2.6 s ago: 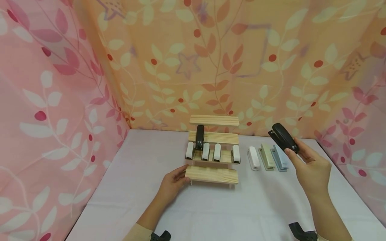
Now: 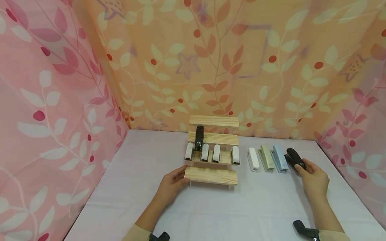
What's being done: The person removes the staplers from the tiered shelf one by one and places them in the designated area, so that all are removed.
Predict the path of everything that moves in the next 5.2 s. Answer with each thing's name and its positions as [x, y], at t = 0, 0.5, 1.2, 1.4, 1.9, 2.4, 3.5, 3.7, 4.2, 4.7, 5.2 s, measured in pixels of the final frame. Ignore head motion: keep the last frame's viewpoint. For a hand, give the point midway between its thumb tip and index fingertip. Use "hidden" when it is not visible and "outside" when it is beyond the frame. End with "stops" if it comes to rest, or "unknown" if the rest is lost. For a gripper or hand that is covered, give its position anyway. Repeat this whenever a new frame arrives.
right hand: [301, 162] [301, 164] [298, 167] [299, 166] [303, 153] [267, 140] [201, 138] stops

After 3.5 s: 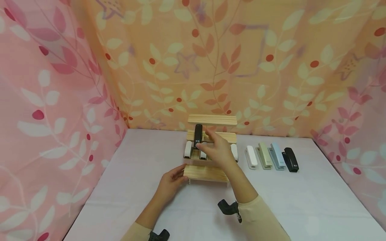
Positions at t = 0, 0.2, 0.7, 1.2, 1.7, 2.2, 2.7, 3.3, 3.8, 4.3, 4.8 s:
black stapler: [198, 135] [198, 135] [198, 135] [199, 135] [197, 134] [200, 133] [216, 135] [268, 138] [292, 137] [309, 143] [313, 153]
right hand: [200, 136] [196, 136] [195, 136] [196, 137] [197, 136] [203, 134] [222, 136] [278, 142] [304, 142] [319, 145] [321, 155]

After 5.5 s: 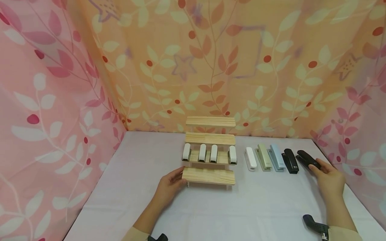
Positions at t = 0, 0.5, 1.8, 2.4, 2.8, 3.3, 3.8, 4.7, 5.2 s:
small white stapler: [233, 155] [233, 155] [233, 155] [233, 155] [233, 155] [233, 155] [232, 154] [233, 153] [250, 156]
right hand: [316, 162] [314, 165] [309, 149] [260, 146] [241, 150] [233, 156] [230, 157] [234, 158] [251, 161]

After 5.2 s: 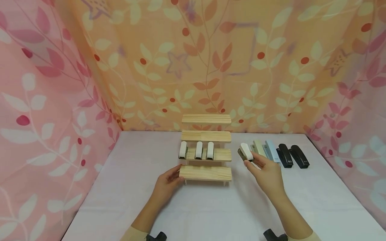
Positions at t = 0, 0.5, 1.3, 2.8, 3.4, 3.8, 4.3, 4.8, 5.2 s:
small white stapler: [245, 152] [253, 162] [254, 170] [252, 174] stops
right hand: [247, 158] [256, 167] [255, 175] [254, 179] [249, 159] [232, 151] [217, 151] [210, 154] [208, 154]

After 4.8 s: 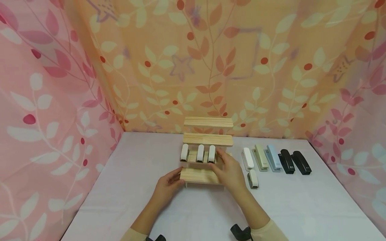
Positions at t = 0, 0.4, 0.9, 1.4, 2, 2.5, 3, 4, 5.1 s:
small white stapler: [212, 154] [212, 154] [212, 154] [213, 153] [215, 153] [224, 153] [245, 156] [271, 167] [271, 176]
right hand: [212, 157] [210, 157] [211, 155] [212, 156] [215, 155] [225, 156] [249, 161] [274, 171] [273, 178]

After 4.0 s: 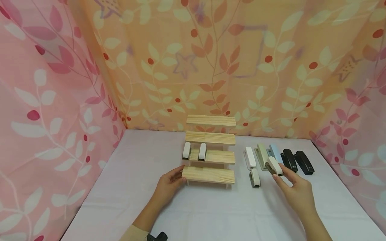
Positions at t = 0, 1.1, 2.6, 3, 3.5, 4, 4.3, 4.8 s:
small white stapler: [274, 167] [273, 176] stops
right hand: [276, 170] [275, 178] [273, 182] [276, 174] [267, 149] [232, 141] [215, 145] [203, 150]

